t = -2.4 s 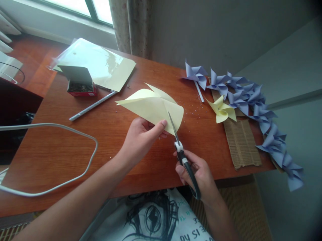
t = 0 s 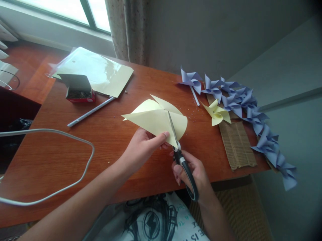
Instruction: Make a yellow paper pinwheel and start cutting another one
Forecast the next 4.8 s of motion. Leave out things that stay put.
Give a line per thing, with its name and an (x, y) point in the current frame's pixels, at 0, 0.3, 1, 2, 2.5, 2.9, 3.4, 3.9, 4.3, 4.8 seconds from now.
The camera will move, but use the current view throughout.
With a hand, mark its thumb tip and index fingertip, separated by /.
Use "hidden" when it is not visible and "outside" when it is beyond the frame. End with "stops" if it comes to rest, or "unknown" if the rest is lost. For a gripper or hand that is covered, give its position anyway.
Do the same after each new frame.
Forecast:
left hand: (171, 134)/(170, 141) (172, 134)/(171, 140) (172, 134)/(171, 138) (163, 124)/(165, 124) (166, 126)/(167, 122) (165, 126)/(167, 123) (162, 124)/(164, 120) (168, 128)/(168, 127) (169, 128)/(168, 127) (169, 128)/(168, 130)
right hand: (173, 165)/(170, 156) (172, 166)/(170, 156) (170, 167)/(170, 156) (171, 171)/(169, 159) (175, 171)/(168, 158) (172, 170)/(168, 159) (173, 172)/(169, 162) (175, 170)/(171, 162) (174, 166)/(168, 158) (171, 166)/(168, 154)

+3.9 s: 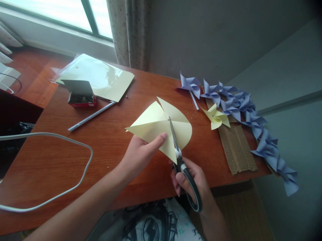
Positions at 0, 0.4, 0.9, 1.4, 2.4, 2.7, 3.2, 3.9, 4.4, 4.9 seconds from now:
yellow paper square with diagonal cuts: (163, 125) (163, 125) (164, 124) (165, 124) (150, 117) (161, 125) (175, 149) (180, 122) (173, 121) (152, 108)
black and white scissors: (180, 161) (181, 160) (180, 161) (180, 161) (179, 170) (206, 152) (217, 138) (219, 133) (210, 134) (184, 158)
left hand: (168, 132)/(168, 131) (169, 133)/(168, 132) (169, 133)/(168, 134) (168, 133)/(168, 133) (153, 125)/(153, 120) (160, 130)/(161, 121) (169, 141)/(175, 137) (182, 150)/(182, 145) (173, 140)/(169, 141) (159, 124)/(158, 128)
right hand: (175, 175)/(171, 167) (174, 171)/(168, 162) (171, 171)/(167, 159) (170, 171)/(168, 162) (178, 193)/(172, 169) (206, 163)/(195, 153) (200, 148)/(201, 138) (197, 136)/(205, 129) (189, 138)/(198, 131) (178, 170)/(176, 156)

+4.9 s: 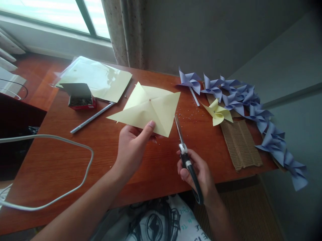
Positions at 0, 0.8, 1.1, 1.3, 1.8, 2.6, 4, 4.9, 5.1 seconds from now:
black and white scissors: (185, 155) (179, 161) (179, 160) stops
left hand: (157, 122)/(157, 127) (156, 123)/(156, 128) (159, 125)/(158, 130) (160, 126)/(160, 131) stops
right hand: (179, 168)/(177, 154) (176, 178)/(172, 163) (175, 176)/(171, 161) (175, 175)/(171, 161) (175, 174)/(171, 160) stops

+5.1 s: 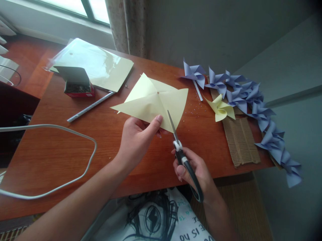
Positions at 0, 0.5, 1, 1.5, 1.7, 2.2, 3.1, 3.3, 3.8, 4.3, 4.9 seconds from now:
yellow paper square with diagonal cuts: (156, 100) (156, 100) (156, 101) (155, 102) (156, 102) (156, 102) (156, 103) (156, 103) (157, 104) (163, 110) (164, 110)
left hand: (164, 118)/(163, 124) (164, 118)/(163, 125) (164, 118)/(162, 124) (164, 118)/(163, 124) (164, 118)/(162, 124) (164, 117)/(161, 123) (163, 118)/(161, 123) (163, 118)/(161, 123) (165, 120)/(163, 125) (170, 124)/(167, 130) (171, 125)/(168, 132)
right hand: (175, 167)/(172, 154) (174, 167)/(172, 154) (174, 168)/(172, 154) (174, 168)/(172, 154) (173, 167)/(172, 155) (173, 167)/(172, 154) (173, 166)/(172, 155) (172, 166)/(172, 156) (179, 169)/(173, 158) (178, 163)/(173, 155) (176, 160)/(172, 152)

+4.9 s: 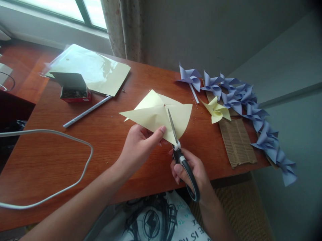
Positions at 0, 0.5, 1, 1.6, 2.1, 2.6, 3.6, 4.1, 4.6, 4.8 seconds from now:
left hand: (168, 128)/(166, 135) (168, 128)/(165, 136) (168, 128)/(165, 135) (167, 128)/(165, 136) (166, 128)/(164, 133) (161, 122)/(161, 111) (162, 124)/(164, 124) (166, 127)/(168, 119) stops
right hand: (173, 163)/(169, 155) (172, 163)/(169, 155) (171, 163)/(170, 155) (169, 165)/(170, 156) (169, 165)/(169, 157) (170, 174)/(168, 161) (170, 169)/(167, 160) (171, 163)/(166, 158) (167, 163)/(165, 158) (168, 163)/(166, 159)

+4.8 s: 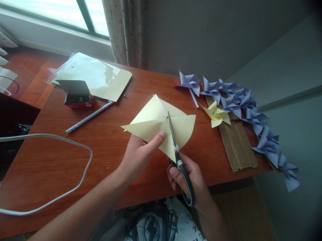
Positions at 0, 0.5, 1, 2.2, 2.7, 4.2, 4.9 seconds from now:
yellow paper square with diagonal cuts: (163, 123) (163, 122) (162, 120) (154, 116) (155, 117) (177, 136) (167, 145)
black and white scissors: (178, 157) (177, 157) (176, 163) (209, 140) (206, 138) (189, 118) (189, 118)
left hand: (168, 133)/(170, 126) (168, 132)/(168, 126) (164, 130)/(164, 125) (159, 125)/(156, 117) (160, 124)/(156, 113) (161, 124)/(161, 121) (161, 131)/(161, 128)
right hand: (169, 168)/(167, 164) (168, 169)/(167, 164) (173, 182)/(166, 164) (208, 148)/(210, 142) (207, 147)/(210, 138) (192, 134)/(191, 130) (178, 127)/(177, 127)

